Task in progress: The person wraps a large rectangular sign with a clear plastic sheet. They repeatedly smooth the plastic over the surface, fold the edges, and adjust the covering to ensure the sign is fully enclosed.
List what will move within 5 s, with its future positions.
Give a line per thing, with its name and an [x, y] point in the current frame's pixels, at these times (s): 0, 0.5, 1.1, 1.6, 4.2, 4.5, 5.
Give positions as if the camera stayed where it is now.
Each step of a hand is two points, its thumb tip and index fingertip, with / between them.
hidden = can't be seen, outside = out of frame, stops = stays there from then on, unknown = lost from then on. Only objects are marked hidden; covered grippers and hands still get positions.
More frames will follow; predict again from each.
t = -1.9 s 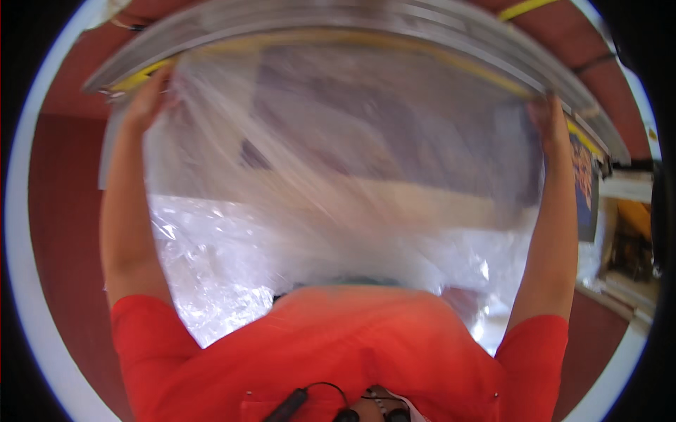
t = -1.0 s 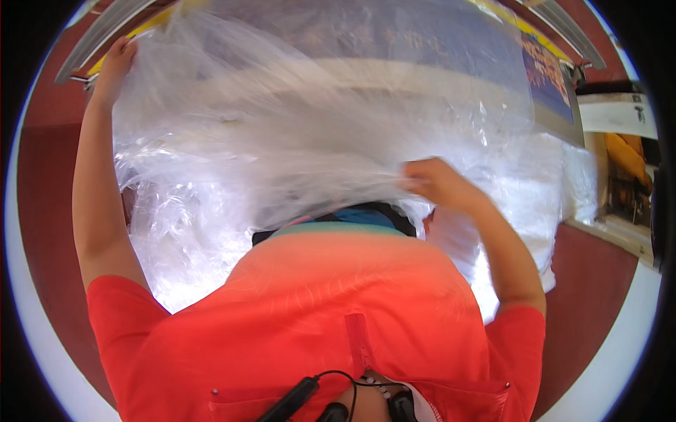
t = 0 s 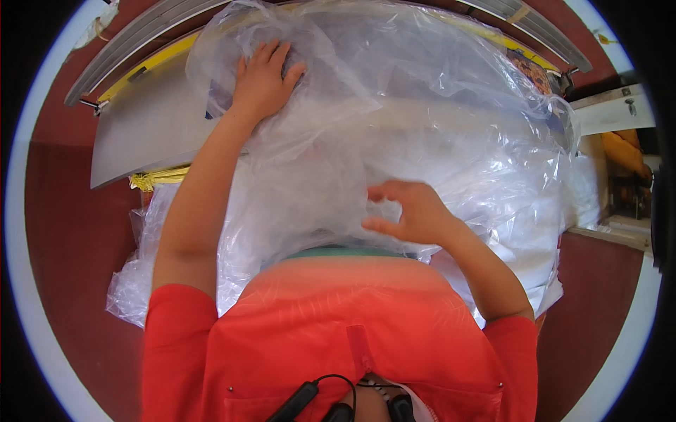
large clear plastic sheet: [370, 127] [374, 131] [274, 128] [270, 211] [360, 176] [399, 125] [351, 184]
left hand: [301, 67]/[286, 43] [319, 82]/[322, 51] unknown
right hand: [373, 217]/[368, 186] [371, 141]/[368, 134] [409, 73]/[423, 53] [450, 239]/[450, 228] [610, 211]/[607, 204] [616, 142]/[621, 123] unknown

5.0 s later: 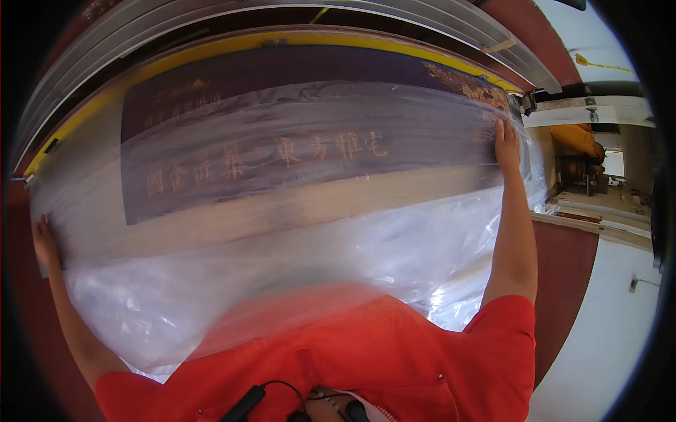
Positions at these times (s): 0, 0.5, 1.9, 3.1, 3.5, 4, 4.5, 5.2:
large clear plastic sheet: [290, 216] [284, 228] [267, 157] [274, 195] [317, 208] [298, 250] [300, 225] [178, 252]
left hand: [42, 220]/[41, 223] [43, 227]/[40, 226] [43, 147]/[44, 154] [160, 72]/[160, 72] [191, 94]/[192, 97] [29, 254]/[28, 258] [40, 208]/[35, 205] [44, 200]/[43, 203]

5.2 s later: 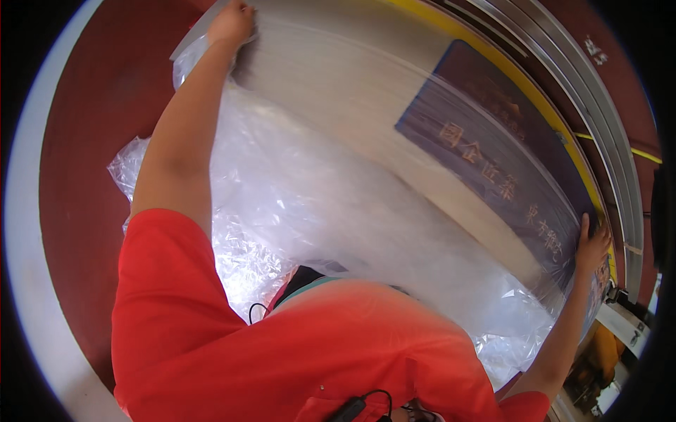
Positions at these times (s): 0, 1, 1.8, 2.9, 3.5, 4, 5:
large clear plastic sheet: [375, 185] [462, 257] [484, 252] [478, 240] [476, 212] [482, 185] [505, 222]
left hand: [250, 8]/[242, 9] [234, 9]/[226, 9] [208, 20]/[201, 21] [149, 29]/[157, 24] outside outside outside
right hand: [587, 216]/[603, 209] [555, 368]/[556, 362] [587, 308]/[608, 297] [589, 255]/[593, 254] [604, 261]/[597, 264] [611, 240]/[604, 245] [592, 220]/[589, 216]

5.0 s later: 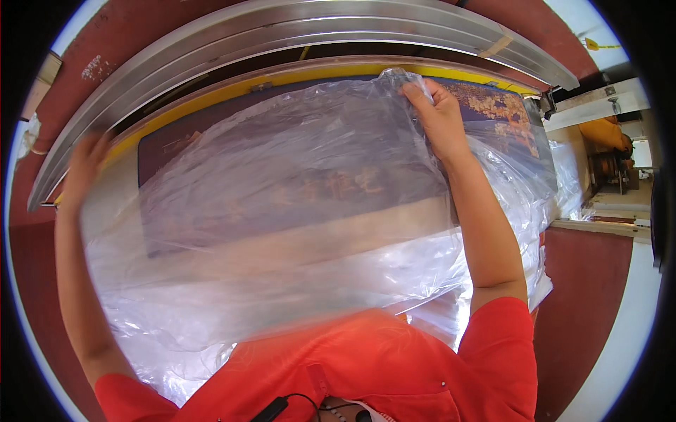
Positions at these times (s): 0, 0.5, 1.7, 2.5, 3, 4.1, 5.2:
large clear plastic sheet: [296, 216] [328, 244] [293, 270] [200, 285] [250, 283] [308, 244] [286, 196]
left hand: [98, 157]/[104, 155] [205, 156]/[200, 162] [75, 233]/[73, 235] [78, 219]/[78, 219] [78, 216]/[76, 218] [74, 230]/[73, 233] [62, 194]/[59, 198]
right hand: [406, 89]/[400, 88] [363, 156]/[376, 144] [495, 147]/[498, 124] [153, 383]/[163, 377] [549, 246]/[521, 203] [451, 141]/[483, 116] [484, 69]/[488, 79]

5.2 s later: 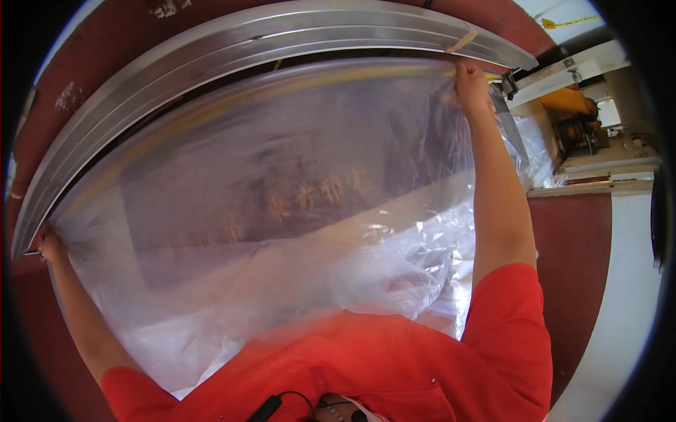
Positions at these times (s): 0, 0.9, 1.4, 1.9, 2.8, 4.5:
large clear plastic sheet: [280, 206] [265, 217] [253, 252] [328, 251] [291, 260] [205, 290]
left hand: [53, 223]/[50, 227] [54, 226]/[54, 226] [43, 302]/[38, 294] [360, 146]/[346, 141] [93, 256]/[92, 240] [63, 261]/[67, 264]
right hand: [456, 67]/[460, 77] [469, 67]/[457, 72] [312, 219]/[309, 164] [339, 266]/[351, 214] [306, 182]/[316, 153] [383, 89]/[388, 70]

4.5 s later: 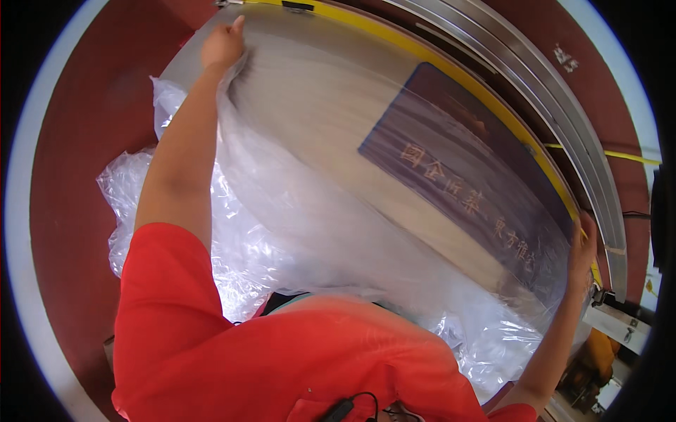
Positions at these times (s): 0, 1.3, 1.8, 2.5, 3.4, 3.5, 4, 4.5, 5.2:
large clear plastic sheet: [375, 200] [415, 293] [441, 250] [436, 250] [442, 198] [437, 203] [447, 202] [461, 238] [418, 230]
left hand: [236, 24]/[230, 32] [233, 28]/[224, 32] [232, 32]/[221, 37] [143, 51]/[158, 47] outside/[257, 9] outside/[254, 11] outside [485, 110]/[481, 97] [290, 29]/[278, 30]
right hand: [578, 224]/[585, 217] [550, 371]/[546, 371] [550, 323]/[569, 315] [560, 244]/[566, 243] [589, 232]/[582, 241] [593, 241]/[586, 243] [587, 225]/[580, 227] [554, 213]/[550, 213] [535, 272]/[556, 264]

